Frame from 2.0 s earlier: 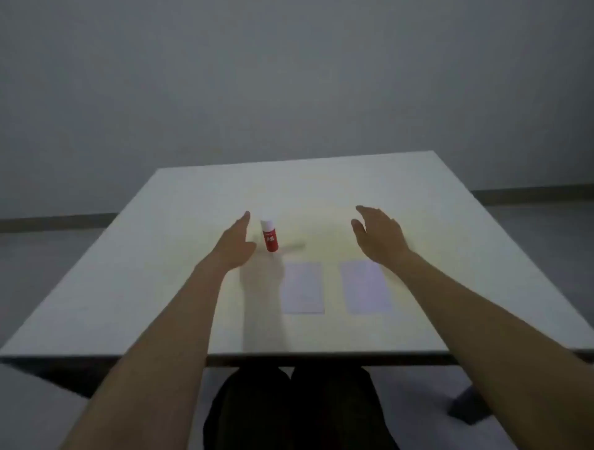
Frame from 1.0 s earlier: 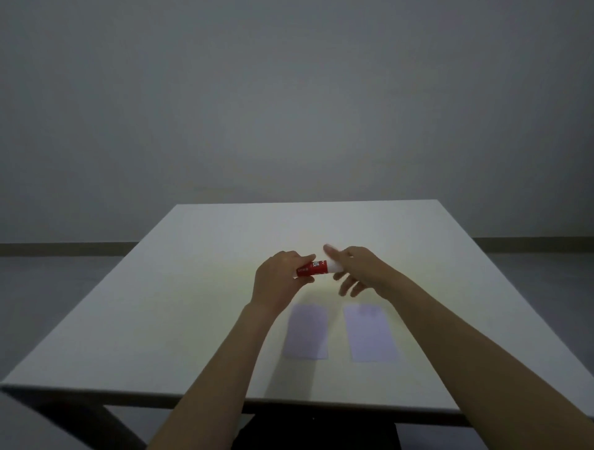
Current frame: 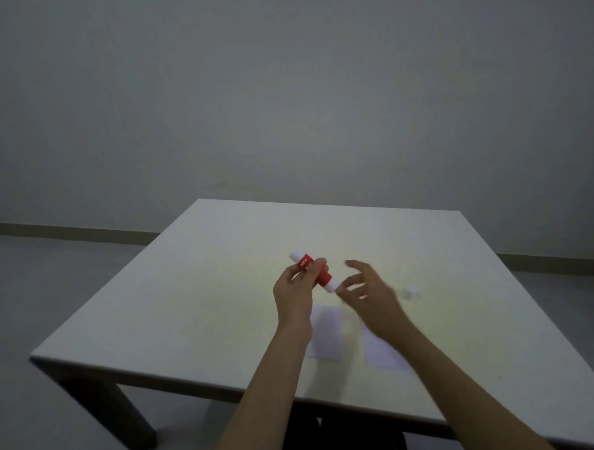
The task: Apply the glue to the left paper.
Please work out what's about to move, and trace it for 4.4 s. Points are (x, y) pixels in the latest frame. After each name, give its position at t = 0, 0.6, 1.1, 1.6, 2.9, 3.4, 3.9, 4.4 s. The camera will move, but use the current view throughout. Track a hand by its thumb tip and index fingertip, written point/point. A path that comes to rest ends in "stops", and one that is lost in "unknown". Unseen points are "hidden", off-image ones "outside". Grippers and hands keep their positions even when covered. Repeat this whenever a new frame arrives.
red and white glue stick: (315, 271) (327, 266) (322, 267) (326, 273) (319, 333) (329, 334) (353, 335) (333, 332)
left hand: (322, 261)/(318, 263) (337, 256)/(327, 258) (327, 258)/(322, 258) (327, 265)/(329, 263) (307, 348)/(312, 302) stops
right hand: (339, 287)/(345, 266) (347, 263)/(333, 289) (338, 267)/(329, 288) (336, 284)/(351, 302) (311, 339)/(311, 333) (323, 339)/(320, 332) (346, 340)/(343, 332) (328, 336)/(324, 330)

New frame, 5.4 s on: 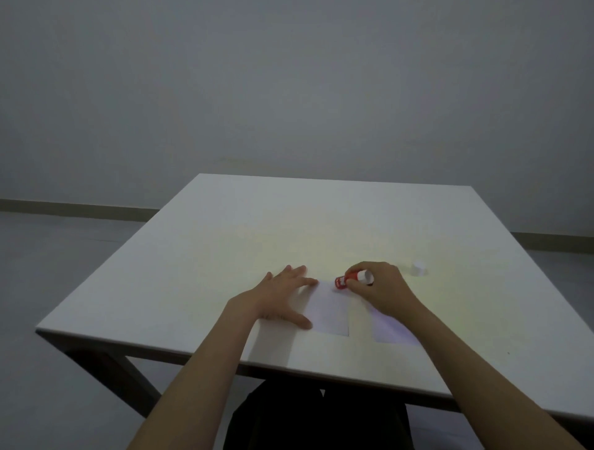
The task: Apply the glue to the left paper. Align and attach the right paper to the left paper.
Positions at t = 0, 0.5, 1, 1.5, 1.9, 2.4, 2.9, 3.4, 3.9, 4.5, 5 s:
red and white glue stick: (352, 279) (373, 272) (327, 290) (288, 255) stops
white paper slip with printed logo: (329, 308) (329, 308) (329, 308) (325, 298) (322, 301) (344, 283) (375, 286) (402, 304) (402, 309) (400, 312) (363, 311)
left hand: (311, 325)/(316, 277) (312, 324)/(317, 277) (330, 276)/(330, 276) (290, 231)/(286, 249) (290, 240)/(288, 247) (309, 287)/(313, 294) (350, 288)/(355, 295) (377, 301)/(375, 305) (376, 306)/(375, 311) (387, 310)/(381, 282) (349, 326)/(351, 290)
right hand: (345, 280)/(345, 280) (369, 272)/(366, 269) (322, 299)/(323, 297) (299, 329)/(304, 304) (309, 326)/(316, 320) (363, 284)/(351, 289) (403, 302)/(399, 310) (417, 327)/(428, 338) (415, 334)/(426, 343) (417, 336)/(438, 331) (377, 329)/(388, 326)

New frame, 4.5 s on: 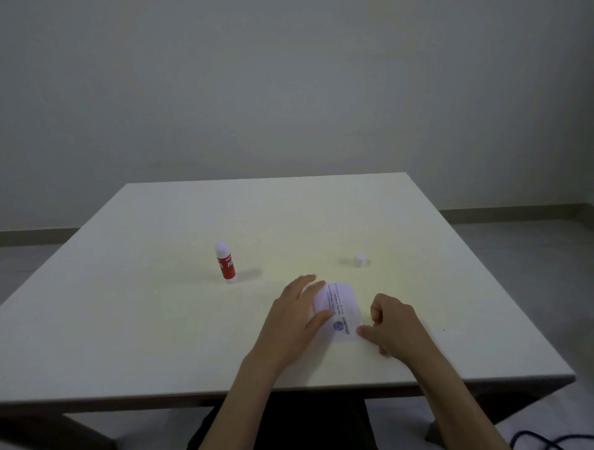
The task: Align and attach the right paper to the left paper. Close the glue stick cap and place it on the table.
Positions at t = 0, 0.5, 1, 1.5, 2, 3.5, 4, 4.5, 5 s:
red and white glue stick: (226, 264) (226, 264) (226, 264) (226, 264) (226, 264) (226, 264) (267, 246) (282, 245) (278, 246)
white paper slip with printed logo: (338, 311) (302, 316) (296, 320) stops
left hand: (330, 308)/(324, 280) (295, 330)/(296, 292) (296, 342)/(289, 284) (296, 343)/(289, 284) (295, 343)/(289, 284) (240, 271)/(202, 252) (268, 237)/(275, 230) (282, 240)/(277, 228) (281, 239)/(276, 229)
right hand: (363, 328)/(379, 321) (323, 329)/(333, 325) (310, 303)/(296, 279) (315, 312)/(296, 283) (314, 346)/(291, 312) (288, 334)/(283, 330) (294, 257)/(274, 278) (285, 272)/(297, 268) (291, 257)/(286, 266)

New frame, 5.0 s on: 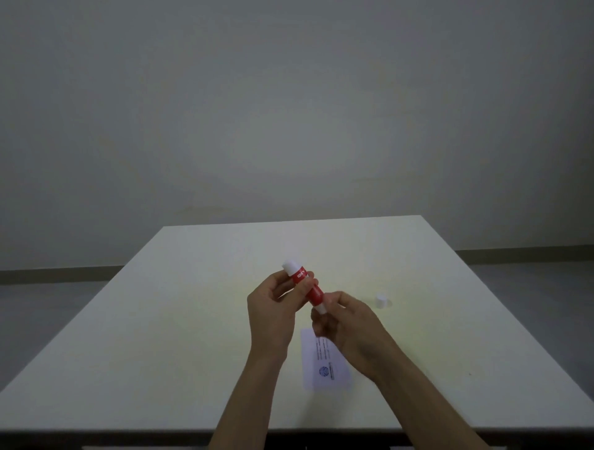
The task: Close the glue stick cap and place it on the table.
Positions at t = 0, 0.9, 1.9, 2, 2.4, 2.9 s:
red and white glue stick: (306, 286) (261, 309) (280, 324) (283, 326) (266, 292) (269, 301)
small white glue cap: (381, 302) hidden (298, 312) (296, 319) (264, 281) (267, 289)
left hand: (309, 280)/(305, 271) (276, 306)/(268, 287) (296, 321)/(290, 304) (297, 326)/(292, 309) (277, 292)/(265, 290) (284, 306)/(267, 302)
right hand: (318, 297)/(314, 304) (373, 305)/(370, 291) (290, 310)/(300, 311) (289, 301)/(321, 317) (318, 308)/(318, 313) (307, 326)/(309, 311)

